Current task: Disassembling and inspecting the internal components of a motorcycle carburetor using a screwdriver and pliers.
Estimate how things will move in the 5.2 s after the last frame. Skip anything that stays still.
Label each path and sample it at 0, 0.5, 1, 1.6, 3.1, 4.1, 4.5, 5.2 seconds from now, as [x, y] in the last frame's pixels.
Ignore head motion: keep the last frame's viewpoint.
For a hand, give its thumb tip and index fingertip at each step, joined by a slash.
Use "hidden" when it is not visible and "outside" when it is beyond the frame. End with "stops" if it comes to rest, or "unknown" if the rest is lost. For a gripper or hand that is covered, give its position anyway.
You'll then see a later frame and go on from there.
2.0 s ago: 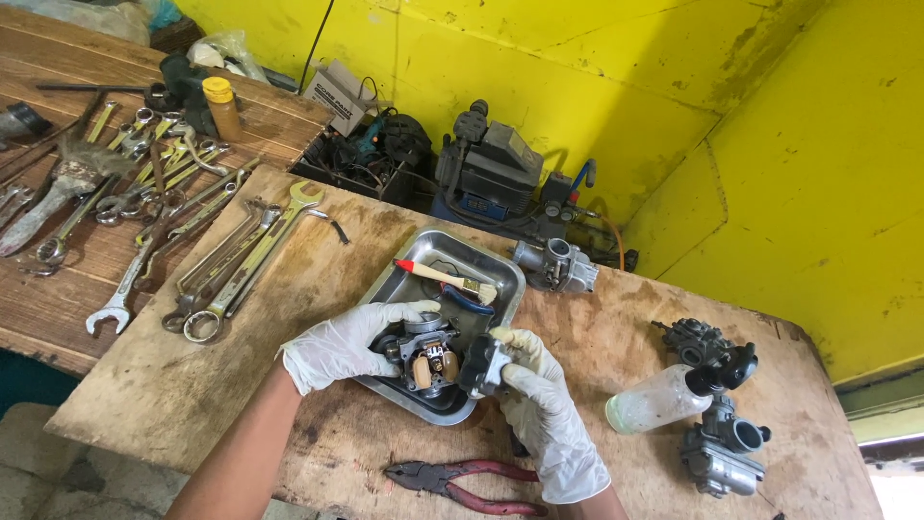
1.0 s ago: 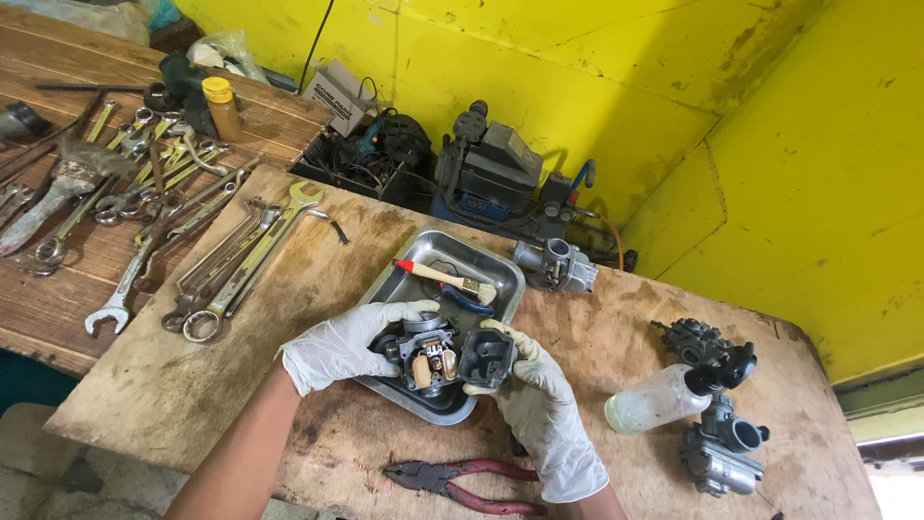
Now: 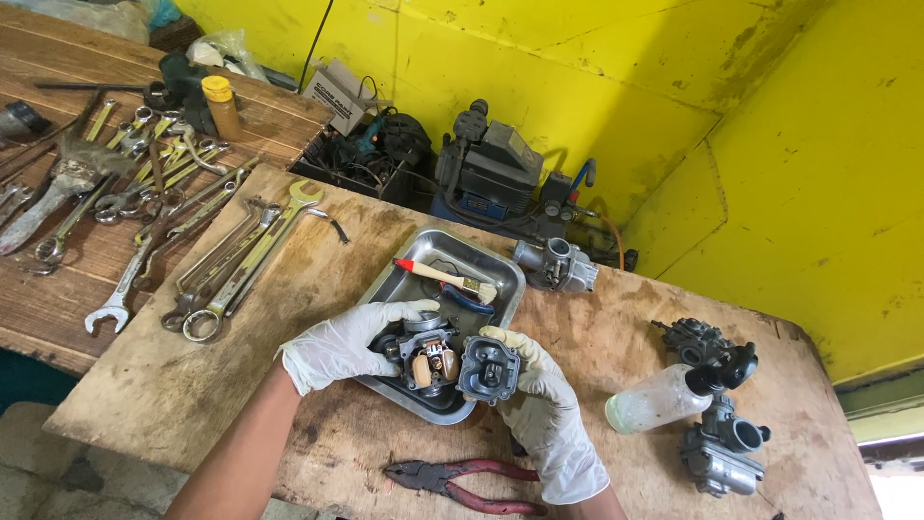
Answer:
carburetor body with tan floats: [424, 355] [426, 355] [428, 350] [419, 335] [379, 274] [406, 322] stops
gray metal float bowl: [488, 370] [508, 347] [523, 348] [543, 350] [561, 343] hidden hidden hidden
left hand: [416, 371]/[441, 308] [414, 371]/[438, 314] [405, 372]/[434, 307] [402, 356]/[418, 291] [369, 298]/[359, 249] [398, 356]/[408, 303] [397, 362]/[402, 303] [401, 366]/[392, 317]
right hand: [516, 383]/[484, 334] [543, 356]/[513, 316] [543, 349]/[530, 314] [522, 346]/[549, 322] [578, 333]/[569, 316] [456, 269]/[467, 266] [476, 255]/[477, 249] [461, 256]/[465, 248]

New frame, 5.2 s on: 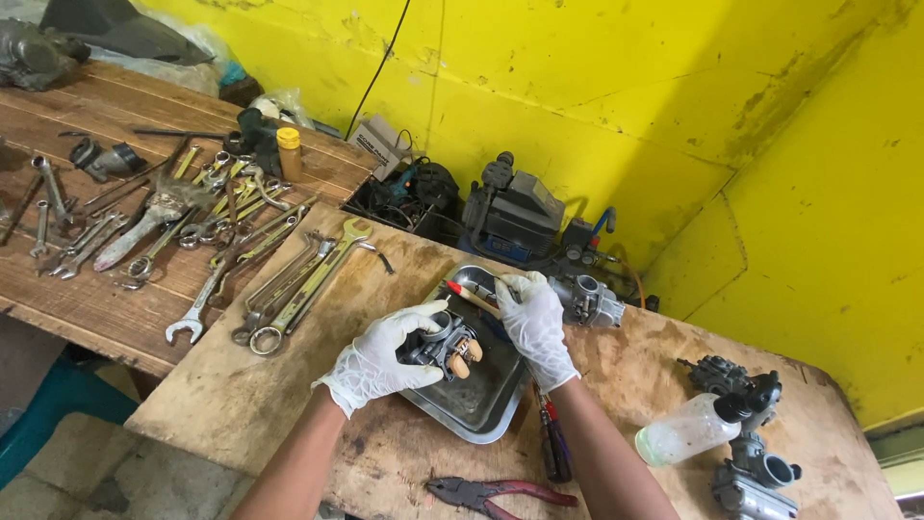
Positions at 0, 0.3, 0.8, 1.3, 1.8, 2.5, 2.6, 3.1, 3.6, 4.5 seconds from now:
gray metal float bowl: hidden hidden hidden hidden hidden [493, 298] [492, 299] hidden hidden [486, 375]
thin black rubber gasket: hidden [505, 295] [485, 294] [475, 288] [458, 284] hidden hidden hidden hidden hidden
left hand: [445, 382]/[438, 337] [439, 365]/[426, 342] [442, 305]/[455, 294] [455, 313]/[466, 301] [452, 311]/[459, 295] [446, 322]/[462, 295] [445, 322]/[462, 297] [444, 329]/[462, 298] [443, 327]/[458, 303] [432, 332]/[456, 304]
right hand: [497, 287]/[500, 280] [497, 293]/[503, 286] [491, 298]/[495, 291] [473, 293]/[479, 289] [453, 286]/[453, 281] [476, 282]/[475, 276] [477, 281]/[475, 276] [497, 297]/[504, 282] [516, 303]/[527, 297] [467, 404]/[494, 375]

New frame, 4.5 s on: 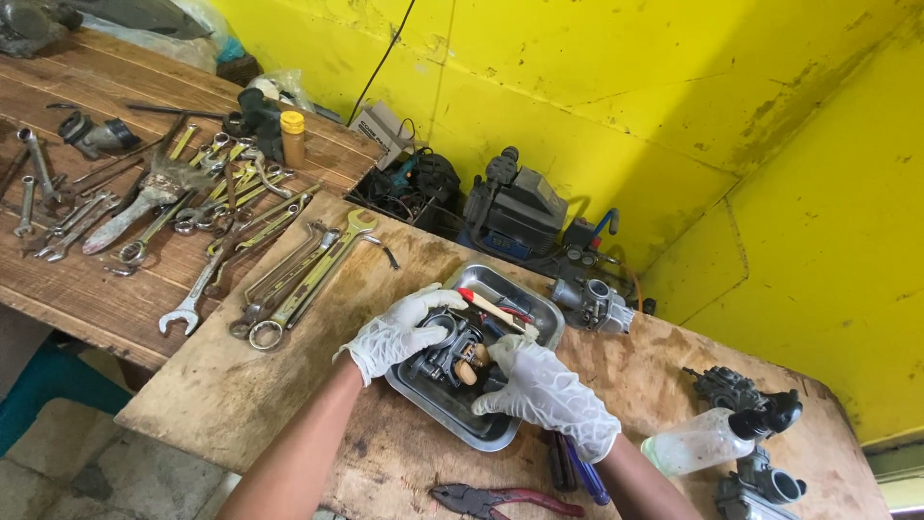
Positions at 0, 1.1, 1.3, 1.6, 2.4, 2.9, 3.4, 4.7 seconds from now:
left hand: [441, 335]/[467, 307] [446, 338]/[465, 309] [445, 339]/[465, 309] [446, 338]/[467, 309] [453, 316]/[466, 305] [456, 324]/[464, 308] [455, 337]/[465, 305] [460, 376]/[467, 316]
right hand: [475, 410]/[503, 381] [518, 321]/[514, 308] [515, 322]/[518, 311] [517, 317]/[525, 305] [548, 323]/[541, 307] [519, 332]/[524, 318] [474, 347]/[469, 336] [480, 354]/[478, 341]

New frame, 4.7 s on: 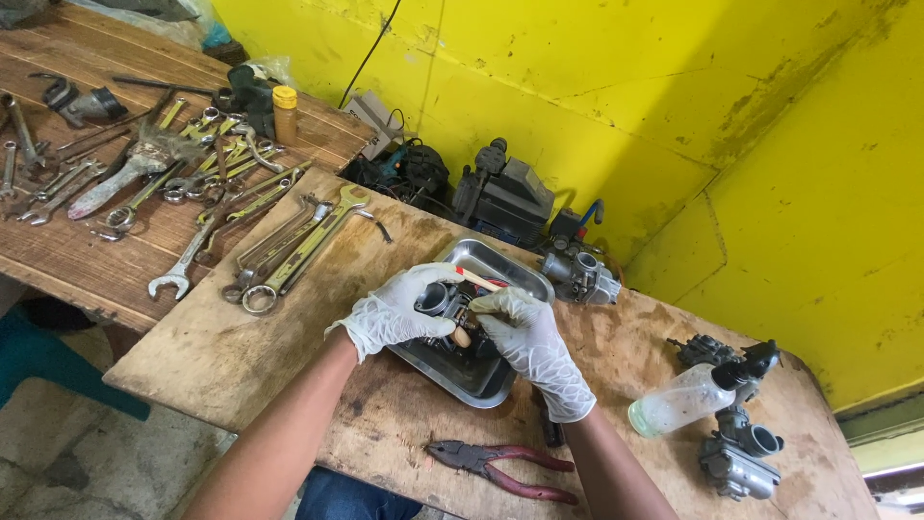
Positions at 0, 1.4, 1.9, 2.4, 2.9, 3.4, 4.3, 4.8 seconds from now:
left hand: [456, 337]/[463, 281] [458, 309]/[464, 282] [459, 340]/[460, 285] [449, 333]/[458, 282] [447, 324]/[455, 294] [460, 333]/[467, 286] [452, 295]/[469, 290] [448, 280]/[469, 290]
right hand: [476, 317]/[474, 303] [494, 300]/[494, 281] [524, 300]/[524, 291] [526, 304]/[525, 301] [491, 319]/[488, 323] [479, 333]/[476, 335] [481, 339]/[476, 354] [484, 344]/[475, 352]

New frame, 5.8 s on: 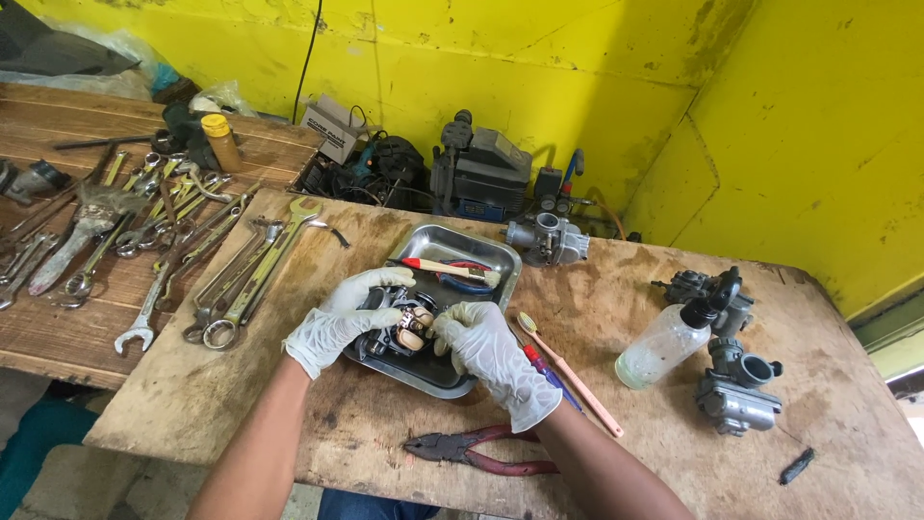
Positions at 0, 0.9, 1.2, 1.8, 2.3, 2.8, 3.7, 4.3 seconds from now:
gray metal float bowl: [453, 327] [453, 327] [453, 327] [454, 328] [448, 283] [438, 266] [443, 264] [434, 271]
thin black rubber gasket: hidden hidden hidden hidden [451, 268] [427, 235] [435, 230] [420, 236]
left hand: [408, 315]/[413, 279] [386, 285]/[408, 275] [381, 284]/[409, 275] [378, 281]/[406, 272] [392, 286]/[404, 260] [445, 325]/[425, 251] [467, 312]/[453, 235] [462, 321]/[453, 265]
right hand: [437, 327]/[432, 338] [442, 307]/[433, 310] [464, 296]/[464, 303] [459, 300]/[455, 303] [466, 263]/[461, 267] [459, 245]/[455, 247] [469, 236]/[464, 239] [453, 242]/[447, 246]

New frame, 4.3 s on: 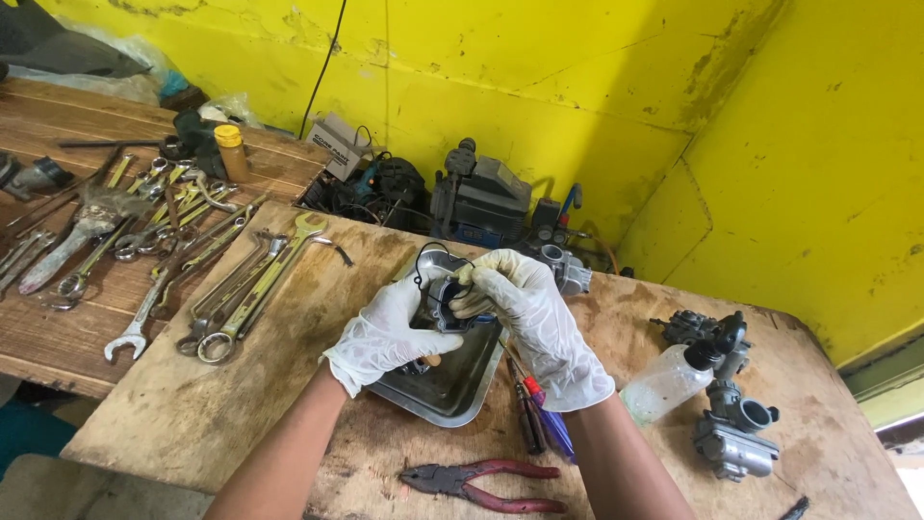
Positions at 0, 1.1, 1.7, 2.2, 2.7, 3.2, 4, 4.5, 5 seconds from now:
gray metal float bowl: [446, 299] [435, 303] [430, 304] [429, 306] [429, 307] [435, 310] [432, 316] stops
thin black rubber gasket: [436, 263] [433, 295] [431, 297] [429, 300] [429, 301] [434, 302] [432, 304] [429, 302] [424, 304]
left hand: [471, 351]/[464, 293] [453, 361]/[446, 297] [443, 338]/[438, 286] [448, 343]/[441, 288] [448, 343]/[443, 289] [452, 337]/[448, 296] [437, 291]/[443, 275] [440, 297]/[449, 289] [447, 310]/[449, 291]
right hand: [469, 272]/[462, 275] [465, 289]/[462, 291] [457, 297]/[460, 299] [452, 294]/[462, 302] [450, 297]/[463, 301] [442, 287]/[444, 280] [436, 293]/[439, 286] [427, 302]/[437, 290] [438, 294]/[441, 291]

